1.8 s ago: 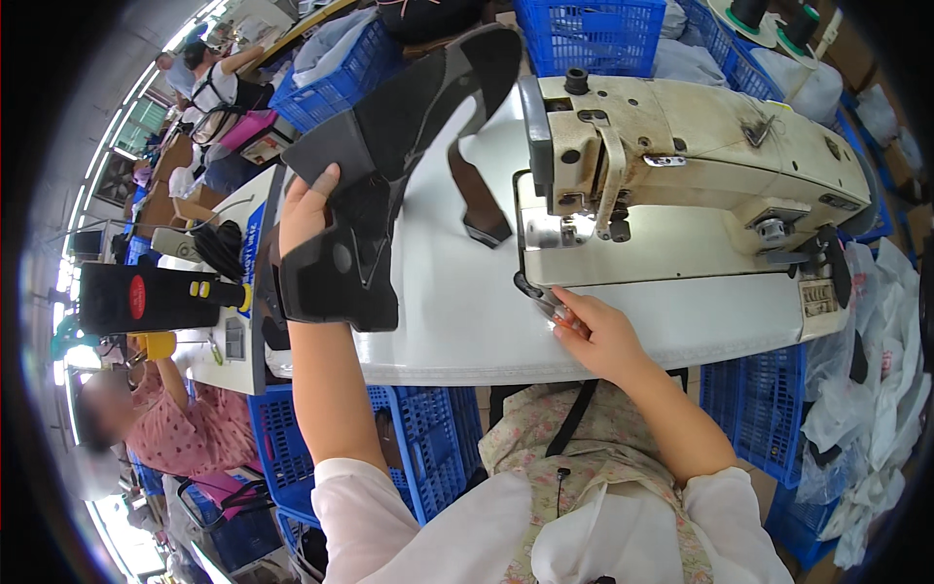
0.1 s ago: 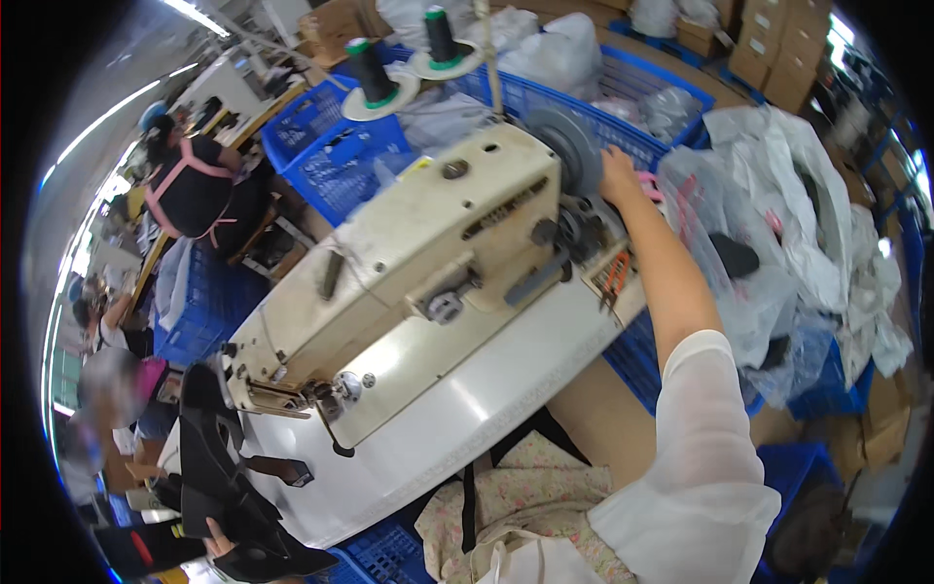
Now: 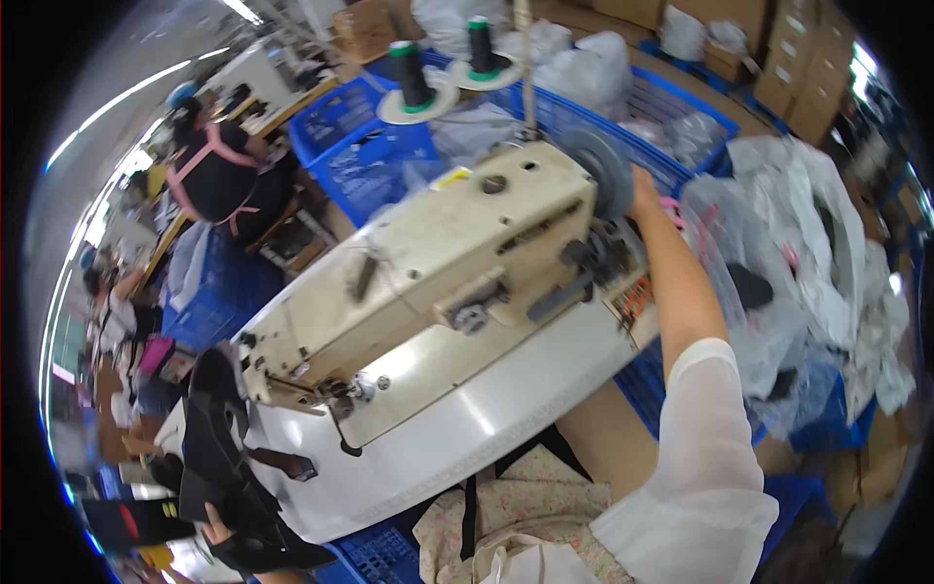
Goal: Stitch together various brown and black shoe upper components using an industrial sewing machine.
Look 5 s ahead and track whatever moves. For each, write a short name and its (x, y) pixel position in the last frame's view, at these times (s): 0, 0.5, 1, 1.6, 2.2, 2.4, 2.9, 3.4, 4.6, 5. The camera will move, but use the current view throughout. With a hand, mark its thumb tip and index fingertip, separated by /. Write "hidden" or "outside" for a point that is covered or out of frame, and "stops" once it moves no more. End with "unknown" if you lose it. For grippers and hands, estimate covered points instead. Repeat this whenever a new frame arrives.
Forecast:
brown and black shoe upper: (231, 474) (239, 477) (229, 473) (337, 537) (363, 511) (357, 513) (402, 503) (398, 513) (391, 508) (406, 506)
black pointed overlay patch: hidden hidden (647, 138) (550, 430) (407, 465) (388, 469) (378, 468) (371, 477) (367, 441) (389, 438)
left hand: (233, 514)/(200, 503) (221, 497)/(210, 482) (225, 508)/(203, 499) (317, 524)/(286, 509) (396, 478)/(371, 459) (392, 480)/(386, 474) (365, 470)/(356, 465) (354, 477)/(348, 472) (347, 430)/(346, 430) (385, 444)/(377, 428)
right hand: (614, 189)/(618, 165) (606, 174)/(604, 152) (642, 155)/(656, 145) (555, 449)/(536, 418) (419, 470)/(423, 459) (414, 466)/(415, 454) (441, 425)/(435, 393) (426, 457)/(418, 427) (396, 456)/(388, 425) (411, 452)/(400, 425)

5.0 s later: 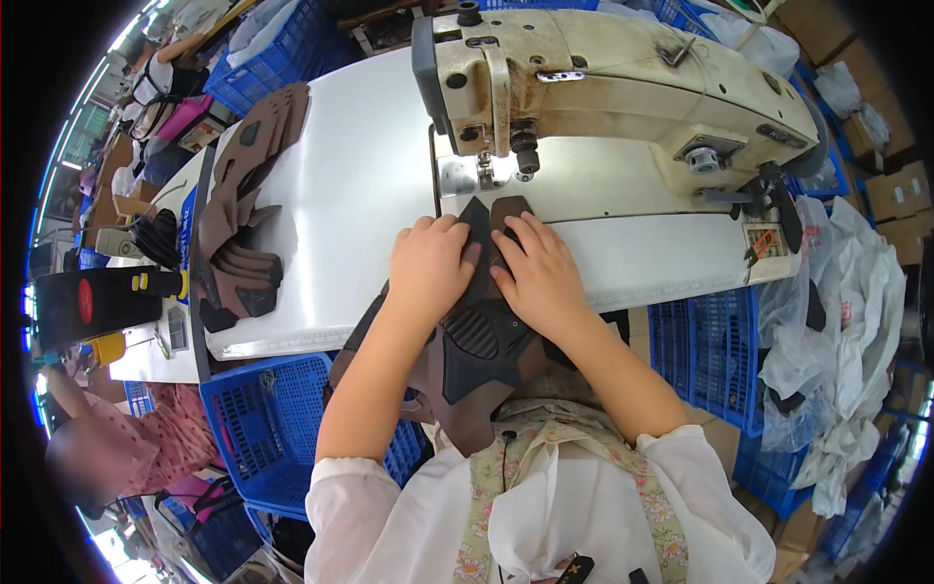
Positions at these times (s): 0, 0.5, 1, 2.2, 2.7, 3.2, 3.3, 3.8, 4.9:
brown and black shoe upper: (460, 336) (461, 336) (462, 335) hidden hidden (514, 210) (500, 219) hidden (466, 344)
left hand: (466, 251)/(462, 230) (464, 258)/(464, 217) (466, 261)/(471, 219) outside/(775, 207) outside/(820, 314) (699, 69)/outside (669, 465)/(759, 143) (451, 220)/(444, 200) (474, 274)/(477, 225)

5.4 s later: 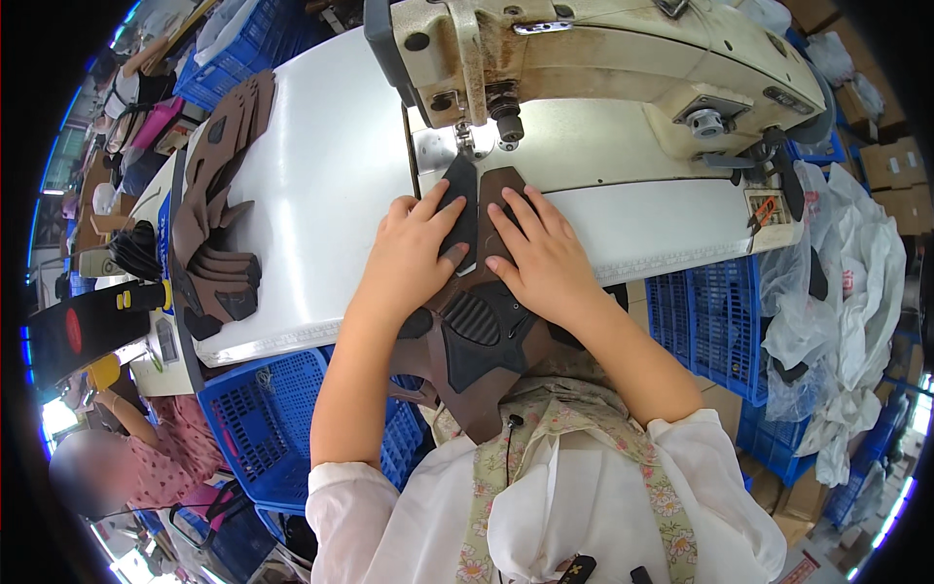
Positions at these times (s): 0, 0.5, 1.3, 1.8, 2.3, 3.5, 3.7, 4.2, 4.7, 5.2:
brown and black shoe upper: (460, 324) (462, 320) (460, 323) (461, 322) (463, 322) (473, 304) (476, 294) (481, 280) stops
black pointed overlay patch: (460, 209) (444, 204) (456, 215) (459, 212) (460, 212) (455, 187) (450, 181) (451, 171) stops
left hand: (452, 248)/(457, 201) (417, 234)/(438, 199) (447, 257)/(462, 220) (455, 253)/(467, 218) (456, 253)/(469, 216) (458, 234)/(473, 191) (458, 225)/(470, 182) (460, 212)/(469, 171) stops

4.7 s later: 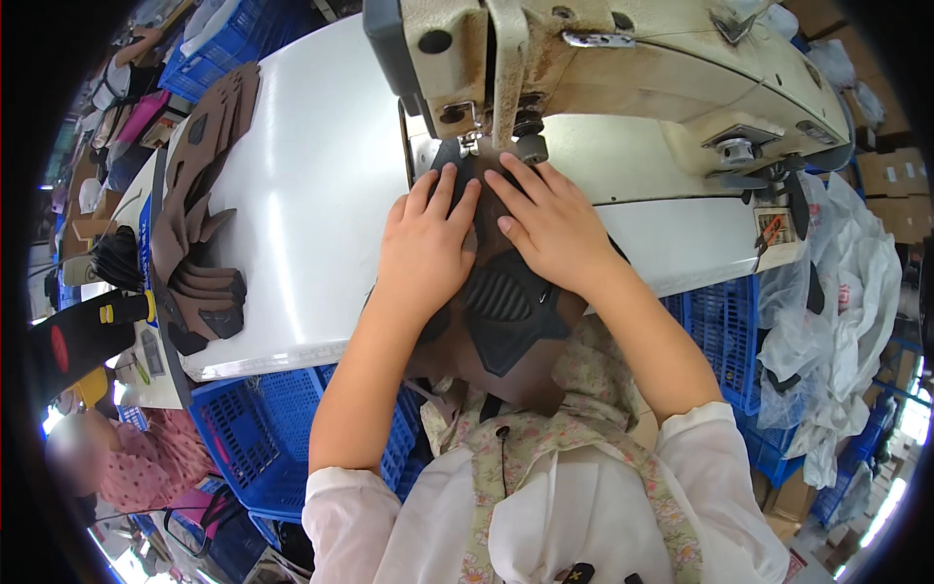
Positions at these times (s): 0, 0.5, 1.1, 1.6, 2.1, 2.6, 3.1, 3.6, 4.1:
brown and black shoe upper: (485, 299) (481, 300) (483, 301) (481, 300) (479, 298) (479, 295) (481, 292) (481, 290) (479, 280)

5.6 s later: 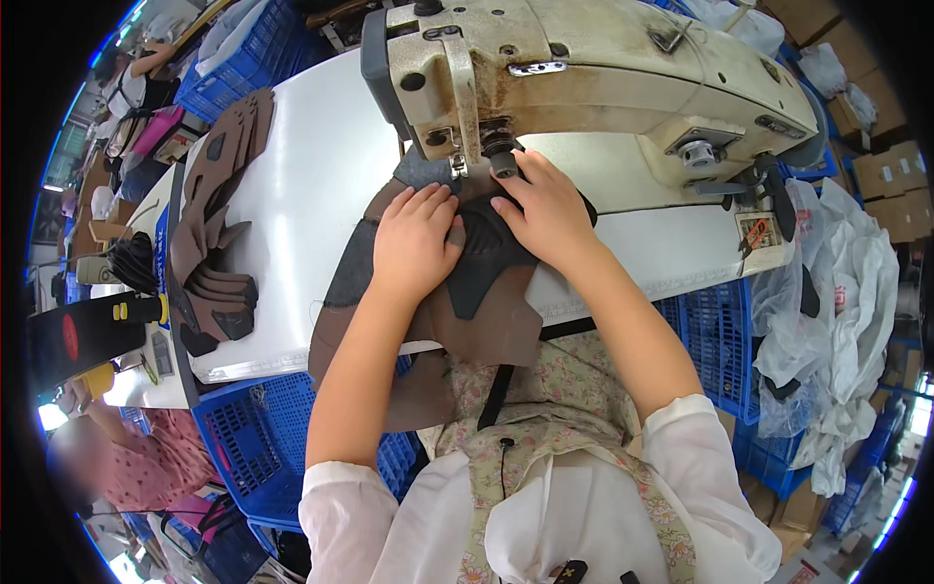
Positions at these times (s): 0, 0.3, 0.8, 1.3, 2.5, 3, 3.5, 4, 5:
brown and black shoe upper: (460, 260) (452, 251) (450, 243) (450, 239) (501, 238) (527, 223) (540, 219) stops
black pointed overlay patch: (423, 174) (418, 165) (415, 157) (413, 155) (417, 159) (422, 176) (428, 184) (423, 195) (429, 195)
left hand: (455, 220)/(454, 200) (450, 210)/(451, 192) (447, 201)/(448, 182) (445, 196)/(446, 179) (471, 210)/(434, 184) (433, 225)/(437, 206) (407, 226)/(445, 181) (418, 214)/(439, 195) (409, 204)/(429, 185)
right hand: (496, 204)/(498, 174) (494, 197)/(496, 167) (490, 188)/(494, 160) (490, 183)/(498, 158) (595, 227)/(572, 196) (525, 227)/(526, 198) (462, 248)/(464, 214) (463, 252)/(459, 223) (461, 249)/(455, 223)

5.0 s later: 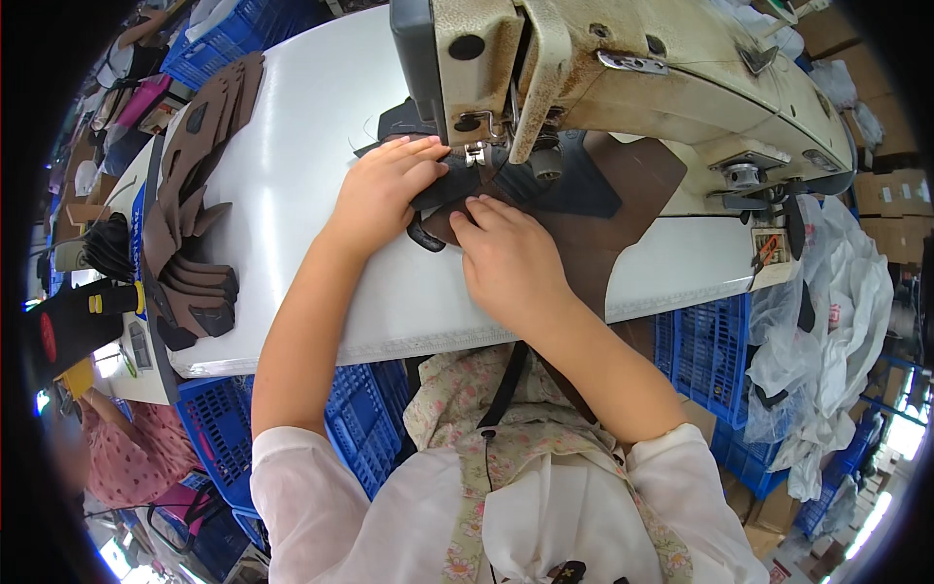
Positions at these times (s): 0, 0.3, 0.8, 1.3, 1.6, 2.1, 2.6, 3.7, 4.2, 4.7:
brown and black shoe upper: (562, 219) (568, 216) (567, 213) (563, 212) (561, 210) (561, 208) (559, 206) (558, 220) (520, 181) (526, 173)
black pointed overlay patch: (435, 180) (438, 177) (435, 176) (433, 173) (432, 169) (433, 160) (432, 157) (433, 170) (464, 193) (458, 189)
left hand: (411, 188)/(436, 168) (409, 187)/(438, 169) (411, 188)/(439, 170) (409, 178)/(437, 161) (409, 169)/(435, 155) (412, 153)/(436, 143) (412, 153)/(439, 140) (403, 173)/(431, 156) (429, 213)/(439, 173) (449, 214)/(474, 180)
right hand: (469, 245)/(464, 214) (470, 251)/(467, 223) (471, 250)/(466, 223) (465, 241)/(462, 217) (458, 232)/(458, 213) (450, 220)/(450, 201) (447, 223)/(447, 194) (534, 294)/(586, 217) (602, 170)/(607, 130) (498, 218)/(495, 202)

